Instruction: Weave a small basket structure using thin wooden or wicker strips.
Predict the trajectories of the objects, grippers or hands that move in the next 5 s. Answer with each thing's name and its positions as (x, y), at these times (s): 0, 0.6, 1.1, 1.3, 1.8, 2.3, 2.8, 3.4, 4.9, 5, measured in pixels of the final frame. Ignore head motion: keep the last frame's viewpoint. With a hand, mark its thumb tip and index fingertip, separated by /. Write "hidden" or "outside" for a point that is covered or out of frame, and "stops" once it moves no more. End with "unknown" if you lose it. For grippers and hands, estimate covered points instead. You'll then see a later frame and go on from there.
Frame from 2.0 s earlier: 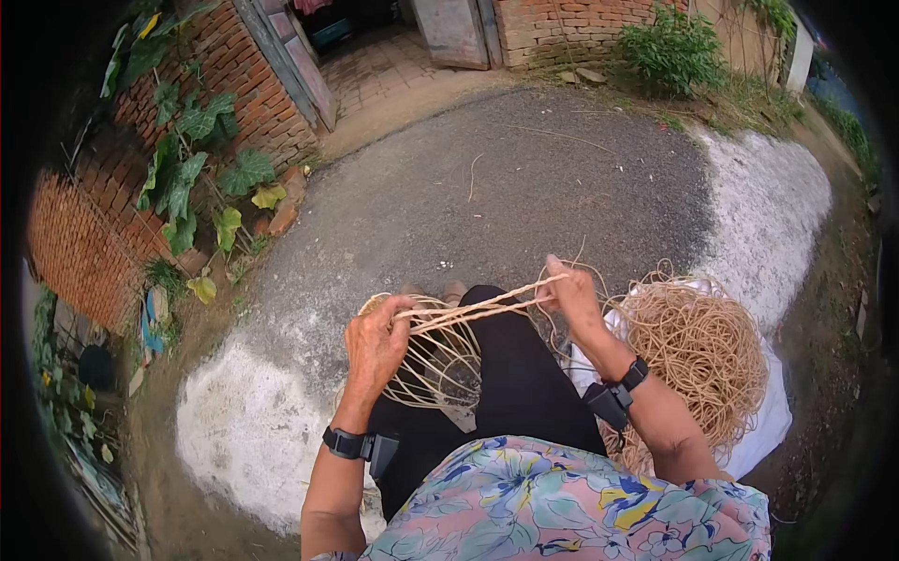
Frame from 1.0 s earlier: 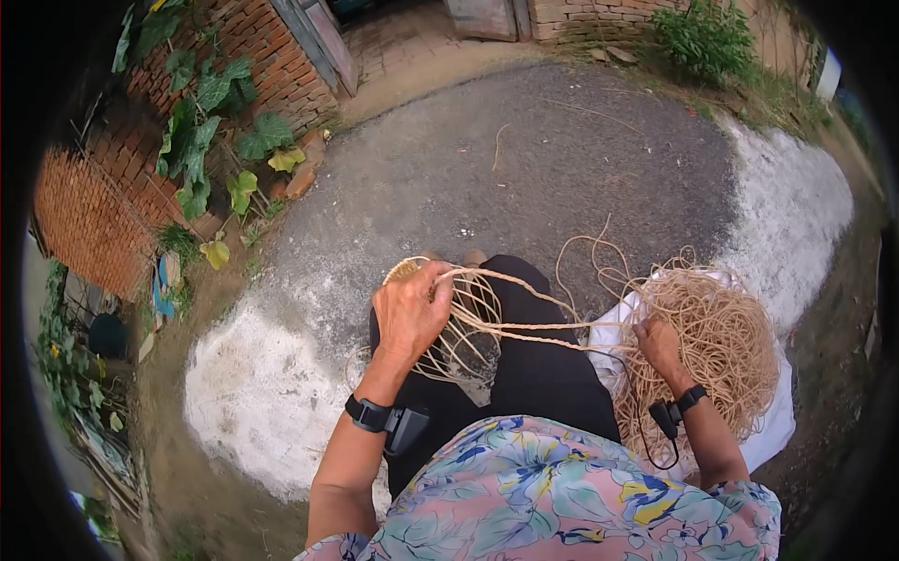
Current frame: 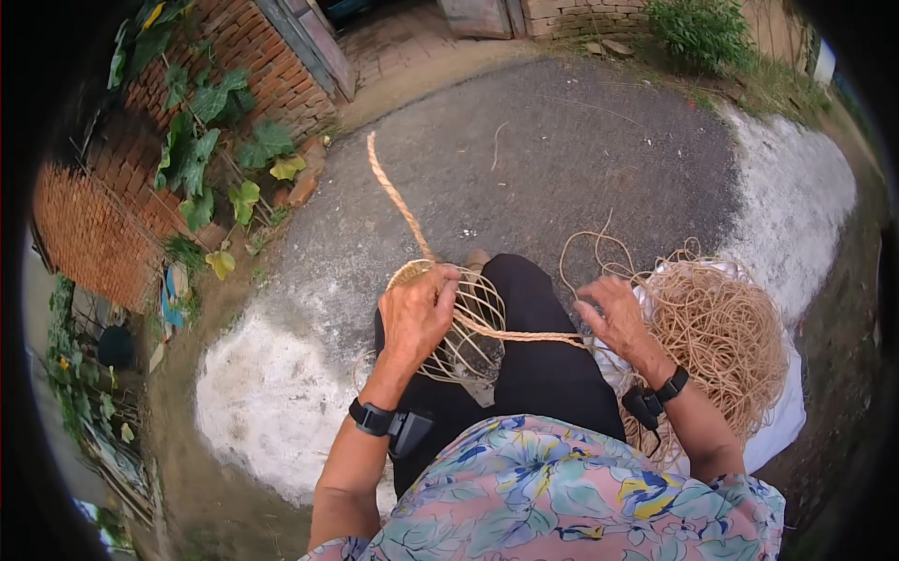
twisted wicker weaving strand: (534, 337) (556, 344) (477, 356) (460, 340) (462, 320) (463, 323) (463, 303) (324, 380) (429, 382) (444, 377)
left hand: (453, 281)/(454, 274) (459, 298)/(463, 286) (443, 317)/(444, 314) (451, 324)/(445, 319) (454, 321)/(447, 318) (435, 313)/(448, 290) (453, 307)/(452, 301) (197, 434)/(189, 436) (447, 302)/(447, 296) (463, 319)/(461, 312)
right hand: (585, 314)/(589, 304) (667, 311)/(672, 302) (491, 391)/(498, 378) (474, 354)/(479, 356) (483, 326)/(488, 323) (471, 329)/(479, 330) (470, 309)/(475, 303) (450, 303)/(448, 298) (470, 361)/(470, 356) (485, 353)/(482, 349)

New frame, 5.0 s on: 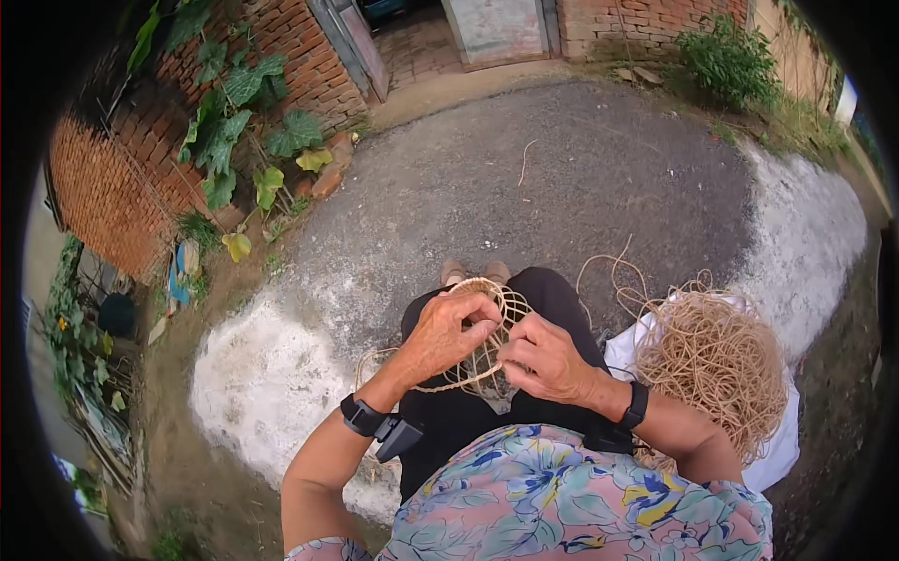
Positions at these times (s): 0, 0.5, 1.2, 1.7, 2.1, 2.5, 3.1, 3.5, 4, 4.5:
twisted wicker weaving strand: (471, 379) (486, 352) (497, 328) (474, 355) (478, 360) (477, 367) (490, 388) (495, 387) (497, 383) (473, 373)
left hand: (494, 324)/(493, 317) (488, 339)/(487, 324) (484, 316)/(498, 307) (477, 306)/(487, 295) (477, 309)/(483, 303) (472, 304)/(475, 298) (458, 297)/(475, 276) (486, 292)/(490, 277) (491, 309)/(499, 289) (493, 306)/(501, 285)
right hand: (512, 359)/(510, 355) (514, 351)/(521, 346) (506, 337)/(510, 329) (508, 331)/(514, 324) (509, 331)/(514, 327) (509, 340)/(511, 337) (513, 340)/(517, 337) (519, 342)/(523, 338) (517, 345)/(520, 330) (511, 355)/(512, 349)

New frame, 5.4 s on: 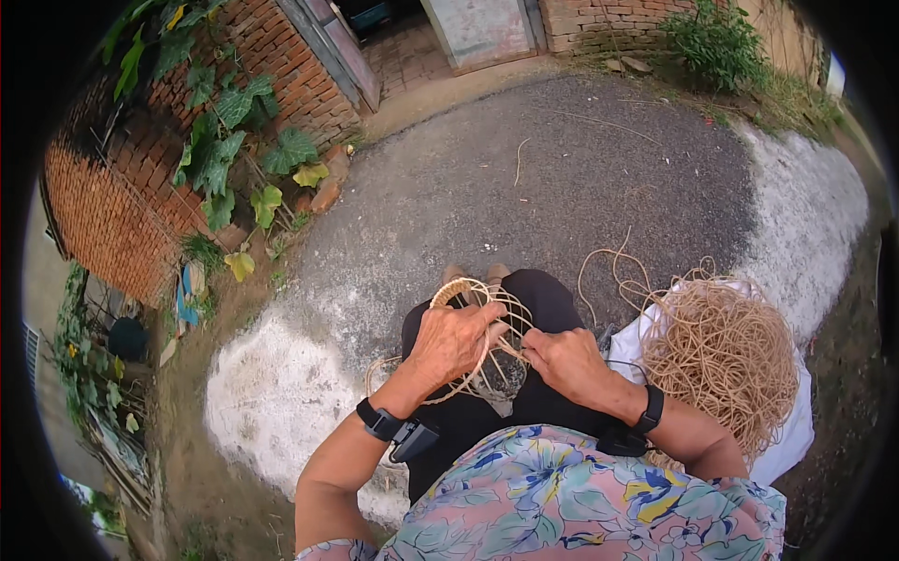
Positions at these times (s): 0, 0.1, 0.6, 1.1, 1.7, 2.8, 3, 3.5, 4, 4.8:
small wicker basket frame: (482, 334) (483, 333) (462, 321) (473, 332) stops
twisted wicker weaving strand: (480, 362) (479, 357) (447, 335) (457, 338) (452, 342) (580, 332) (579, 336) (507, 337) (533, 344) (509, 346)
left hand: (499, 330)/(497, 311) (500, 320)/(498, 309) (452, 271)/(451, 263) (476, 289)/(474, 284) (476, 294)/(475, 288) (479, 309)/(485, 285) (461, 318)/(474, 279) (460, 328)/(470, 296) (463, 329)/(459, 314) (468, 326)/(459, 318)
right hand: (527, 352)/(535, 349) (524, 351)/(534, 349) (488, 296)/(492, 291) (543, 318)/(539, 310) (541, 331)/(539, 319) (732, 339)/(737, 346) (754, 350)/(756, 358) (527, 348)/(542, 340) (560, 337)/(571, 334) (534, 367)/(541, 351)

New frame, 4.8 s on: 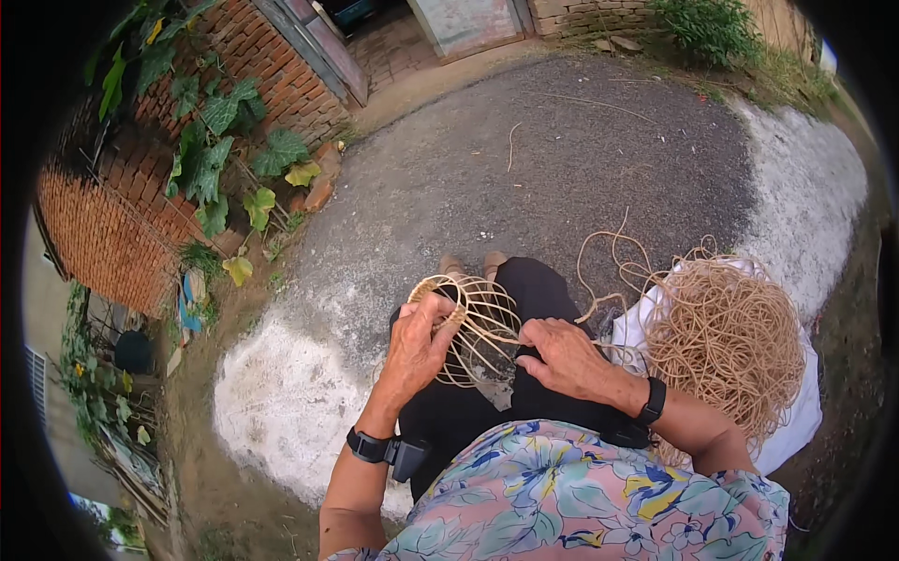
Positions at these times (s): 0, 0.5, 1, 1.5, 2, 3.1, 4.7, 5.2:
twisted wicker weaving strand: (503, 338) (490, 342) (486, 317) (465, 314) (481, 319) (481, 326) hidden (510, 242)
left hand: (458, 320)/(450, 312) (472, 327)/(463, 319) (465, 326)/(460, 319) (469, 326)/(457, 315) (465, 322)/(467, 311) (462, 315)/(463, 313) (473, 334)/(466, 315) (468, 326)/(461, 317)
right hand: (530, 358)/(537, 342) (504, 365)/(498, 364) (506, 314)/(504, 313) (470, 304)/(476, 306) (486, 328)/(493, 331) (484, 336)/(496, 336) unknown

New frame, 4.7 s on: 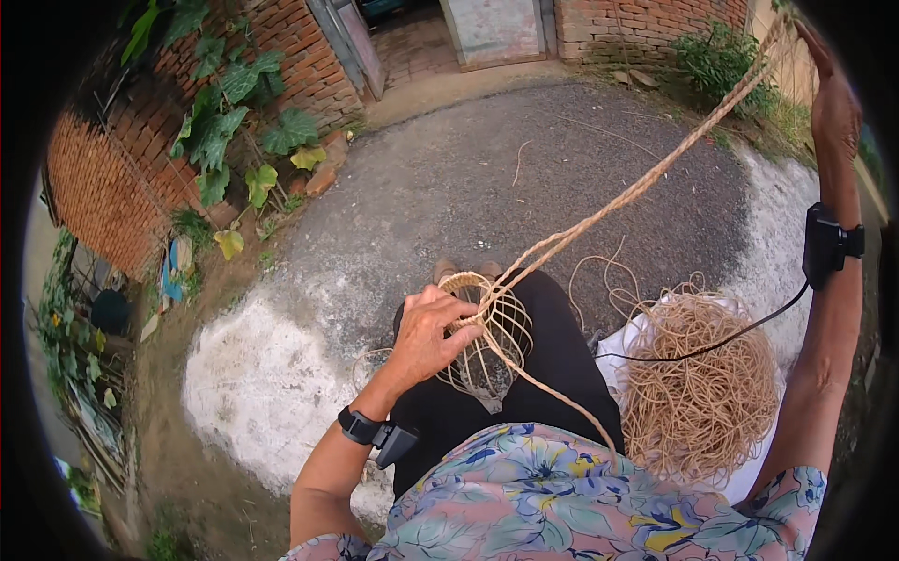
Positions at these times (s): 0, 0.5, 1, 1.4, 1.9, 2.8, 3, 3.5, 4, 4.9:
twisted wicker weaving strand: hidden (526, 251) (496, 344) (535, 249) (541, 268) (526, 268) (526, 264) (526, 272) (566, 341) (570, 368)
left hand: (477, 334)/(472, 315) (473, 327)/(466, 316) (470, 312)/(469, 311) (468, 314)/(470, 305) (471, 312)/(467, 309) (473, 316)/(465, 313) (473, 316)/(464, 314) (474, 311)/(469, 309) (481, 325)/(471, 311) (474, 321)/(470, 321)

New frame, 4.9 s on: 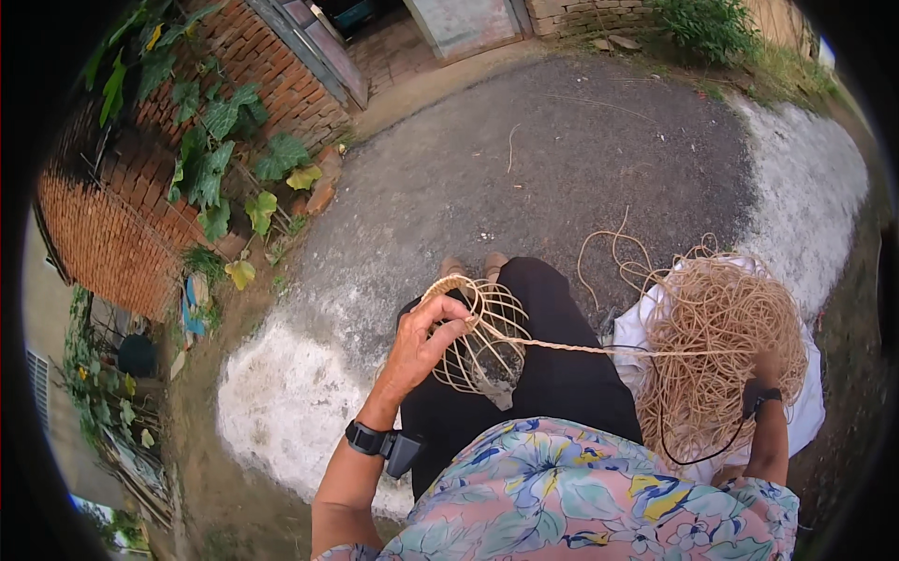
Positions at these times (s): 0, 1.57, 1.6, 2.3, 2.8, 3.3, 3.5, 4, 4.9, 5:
twisted wicker weaving strand: (590, 349) (489, 361) (484, 356) (473, 303) (477, 286) (439, 294) (485, 194) (605, 260) (490, 295) (480, 282)
left hand: (465, 321)/(461, 321) (466, 312)/(457, 313) (467, 311)/(458, 311) (477, 323)/(462, 305) (464, 305)/(451, 289) (457, 309)/(454, 303) (452, 300)/(450, 296) (447, 284)/(450, 289) (463, 298)/(455, 296) (463, 297)/(455, 297)
right hand: (752, 356)/(750, 356) (494, 376)/(499, 380) (491, 372)/(496, 377) (494, 278)/(484, 303) (491, 287)/(494, 284) (440, 300)/(455, 301) (564, 119)/(602, 122) (847, 242)/(854, 246) (501, 300)/(511, 298) (493, 287)/(503, 284)

